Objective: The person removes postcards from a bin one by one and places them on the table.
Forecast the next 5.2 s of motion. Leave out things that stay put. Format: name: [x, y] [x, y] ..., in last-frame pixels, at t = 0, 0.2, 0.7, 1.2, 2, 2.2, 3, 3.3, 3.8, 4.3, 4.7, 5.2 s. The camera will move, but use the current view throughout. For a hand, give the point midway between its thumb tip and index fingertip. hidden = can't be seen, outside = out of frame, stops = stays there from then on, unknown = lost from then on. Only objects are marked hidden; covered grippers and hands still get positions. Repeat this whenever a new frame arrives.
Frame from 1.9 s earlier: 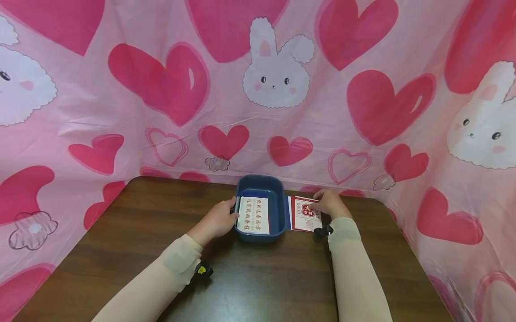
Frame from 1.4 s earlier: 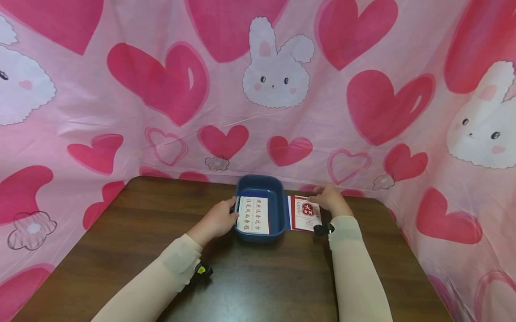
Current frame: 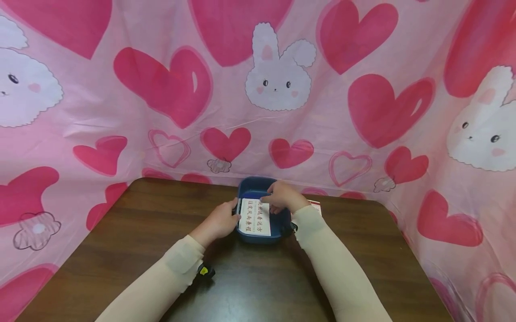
cream postcard with red calligraphy: [256, 217] [256, 217] [255, 217] [257, 214] [273, 197] [284, 196] [317, 204] [315, 211] [313, 213] stops
right hand: [264, 199] [262, 206] [257, 212] [262, 208] [277, 189] [289, 188] [322, 199] [320, 207] [323, 213] [323, 208] [318, 196] [298, 186]

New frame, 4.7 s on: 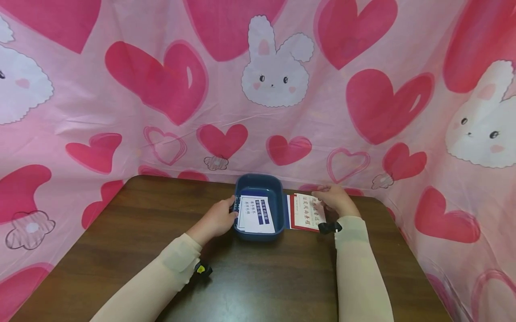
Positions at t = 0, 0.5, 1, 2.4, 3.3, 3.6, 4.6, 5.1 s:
white postcard with navy stripes: [257, 214] [257, 214] [257, 214] [257, 211] [285, 195] [300, 194] [315, 208] [314, 210]
right hand: [316, 193] [295, 184] [268, 189] [258, 197] [285, 183] [302, 185] [319, 204] [322, 209]

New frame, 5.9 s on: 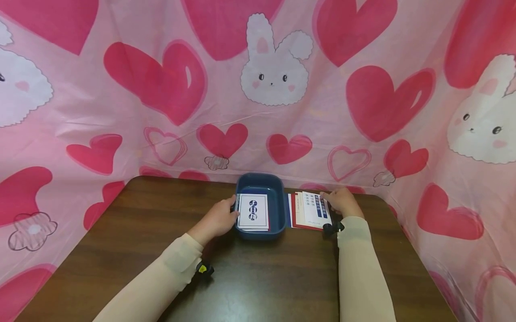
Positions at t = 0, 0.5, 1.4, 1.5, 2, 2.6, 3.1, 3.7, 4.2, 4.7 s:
white postcard with navy circles and border: [253, 210] [253, 210] [250, 212] [249, 212] [255, 209] [259, 201] [292, 191] [318, 194] [325, 205] [322, 208]
right hand: [326, 202] [294, 181] [257, 201] [256, 202] [259, 197] [261, 190] [295, 180] [322, 184] [331, 197] [329, 204]

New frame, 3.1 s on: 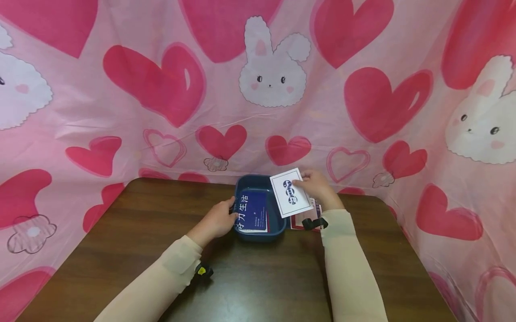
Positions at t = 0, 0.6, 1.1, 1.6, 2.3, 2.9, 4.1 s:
white postcard with navy circles and border: [290, 192] [316, 195] [324, 206] [321, 210] stops
right hand: [294, 181] [321, 185] [330, 198] [328, 205] [329, 206] [312, 191] [257, 200]

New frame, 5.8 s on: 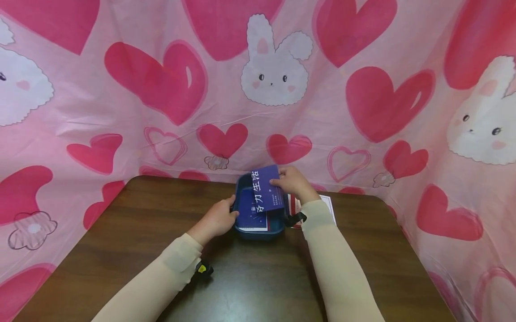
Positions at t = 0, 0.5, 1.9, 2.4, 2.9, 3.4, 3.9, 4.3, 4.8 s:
blue postcard with large white characters: [267, 189] [291, 183] [323, 208] stops
right hand: [270, 180] [297, 173] [331, 202] [332, 205] [331, 200] [312, 186] [281, 187] [259, 189] [256, 202]

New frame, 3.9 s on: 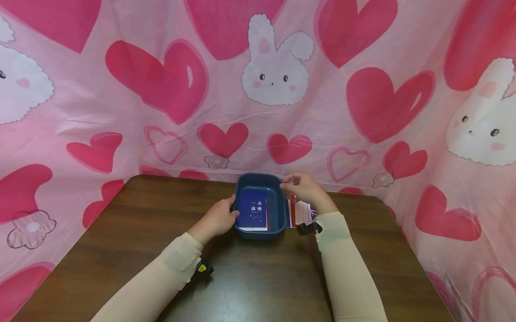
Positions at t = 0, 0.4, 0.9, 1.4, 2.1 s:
blue postcard with small white characters: [252, 209] [252, 209] [253, 209] [253, 210] [265, 202]
right hand: [282, 187] [259, 189] [256, 202] [255, 204] [266, 189]

